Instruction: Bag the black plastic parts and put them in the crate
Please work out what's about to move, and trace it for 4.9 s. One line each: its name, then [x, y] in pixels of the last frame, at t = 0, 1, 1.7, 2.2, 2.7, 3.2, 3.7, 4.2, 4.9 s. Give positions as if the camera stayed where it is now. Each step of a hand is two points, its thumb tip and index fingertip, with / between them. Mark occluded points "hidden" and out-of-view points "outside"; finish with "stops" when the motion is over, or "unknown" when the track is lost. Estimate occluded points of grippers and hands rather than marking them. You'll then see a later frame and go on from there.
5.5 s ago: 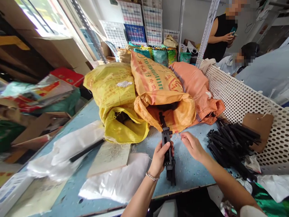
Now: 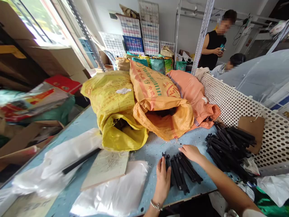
black plastic part: [187, 169] [185, 174] [185, 174] [185, 174] [181, 173] [181, 172] [184, 174] stops
black plastic part: hidden [164, 141] [169, 168] [160, 168] [160, 168] [161, 168] [162, 171] stops
black plastic part: hidden hidden hidden hidden hidden hidden hidden [177, 115] [163, 182]
left hand: [168, 169]/[164, 159] [162, 147]/[159, 141] [172, 158]/[171, 157] [162, 160]/[163, 160] unknown
right hand: [179, 148]/[182, 152] [173, 150]/[172, 141] [171, 148]/[172, 151] [167, 188]/[173, 193] [184, 170]/[182, 166] [187, 166]/[184, 162] [172, 124]/[172, 118] [179, 121]/[177, 117] [171, 164]/[170, 160]

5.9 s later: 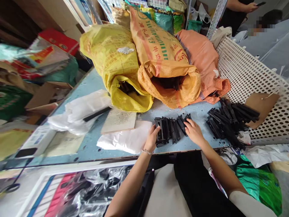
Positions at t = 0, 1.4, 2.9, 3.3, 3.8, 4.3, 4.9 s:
black plastic part: [182, 125] [176, 127] stops
black plastic part: [166, 130] [166, 130] [166, 130] [165, 127] [155, 143] [151, 140] [139, 142]
black plastic part: [159, 131] [154, 140] hidden hidden hidden hidden hidden
clear plastic bag: hidden hidden hidden [141, 134] [140, 137] [144, 137] [138, 144]
left hand: [158, 127]/[159, 126] [133, 138]/[138, 136] [89, 208]/[89, 210] [143, 137]/[145, 140] [136, 137]/[139, 136] [145, 158]/[151, 148] [150, 162]/[154, 153]
right hand: [186, 128]/[184, 124] [158, 143]/[156, 151] unknown

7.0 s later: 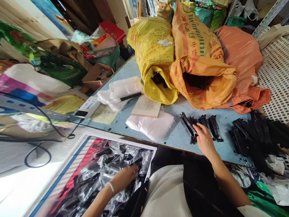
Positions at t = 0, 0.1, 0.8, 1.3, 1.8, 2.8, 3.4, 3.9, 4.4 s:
black plastic part: [188, 127] [183, 123] [178, 115] [168, 132] [169, 129] [176, 133] [175, 132] [176, 134] [176, 134]
clear plastic bag: hidden hidden [161, 125] [161, 127] [167, 127] [239, 105] [239, 105] [239, 105] hidden
right hand: [197, 135]/[191, 125] [192, 134]/[189, 126] [183, 120]/[181, 122] [175, 135]/[172, 135] [176, 136]/[174, 134] [182, 128]/[180, 126] [182, 130]/[178, 126] [182, 129]/[182, 131] [183, 132]/[181, 131]

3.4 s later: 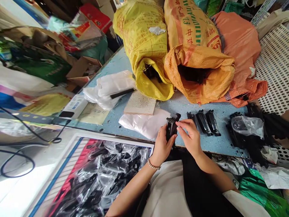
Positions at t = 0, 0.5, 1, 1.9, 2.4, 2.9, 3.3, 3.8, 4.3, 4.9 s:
black plastic part: [172, 130] [173, 132] [174, 132] [174, 136] [174, 136] [174, 137] [170, 133] [177, 123] [171, 133] [168, 127]
clear plastic bag: hidden hidden hidden hidden hidden hidden hidden [154, 120] [158, 124] [165, 126]
left hand: [175, 134]/[170, 124] [176, 137]/[171, 126] [177, 138]/[172, 127] [177, 140]/[174, 128] [177, 140]/[173, 128] [175, 139]/[173, 130] [170, 130]/[169, 127] [161, 127]/[160, 128] [153, 125]/[155, 125] [168, 148]/[177, 139]
right hand: [179, 127]/[175, 123] [179, 127]/[180, 129] [180, 130]/[178, 129] [181, 127]/[181, 129] [180, 126]/[180, 128] [176, 126]/[177, 117] [182, 129]/[179, 121] [181, 137]/[180, 130] [177, 143]/[174, 143] [174, 135]/[169, 139]

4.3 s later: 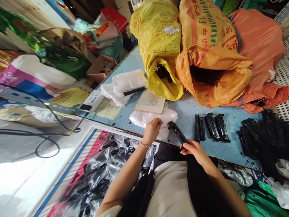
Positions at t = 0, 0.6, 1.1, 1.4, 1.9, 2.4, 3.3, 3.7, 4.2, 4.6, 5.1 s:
black plastic part: [200, 127] [200, 127] [200, 127] [200, 127] [198, 126] [198, 126] [175, 135] [172, 132] [168, 124] [81, 174] hidden
black plastic part: [178, 134] [176, 128] [153, 140] [117, 154] hidden hidden hidden hidden hidden hidden hidden
clear plastic bag: [165, 124] [173, 126] [150, 139] [124, 151] [95, 162] hidden hidden hidden hidden hidden hidden
clear plastic bag: hidden hidden hidden hidden hidden hidden [163, 122] [164, 122] [169, 122] [83, 173] hidden
left hand: [161, 124]/[163, 124] [174, 149]/[184, 141] [156, 157]/[165, 148] [108, 158]/[113, 143] [104, 165]/[107, 165] [156, 154]/[155, 155] [158, 122]/[162, 121] [158, 124]/[162, 115] [177, 149]/[183, 141] [122, 156]/[120, 155] [158, 135]/[158, 135]
right hand: [183, 144]/[181, 144] [181, 137]/[176, 139] [164, 163]/[159, 146] [185, 145]/[180, 138] [199, 134]/[203, 127] [200, 134]/[202, 128] [182, 143]/[181, 144] [180, 139]/[173, 140] [173, 141]/[173, 137] [173, 141]/[172, 137] [212, 130]/[213, 126]

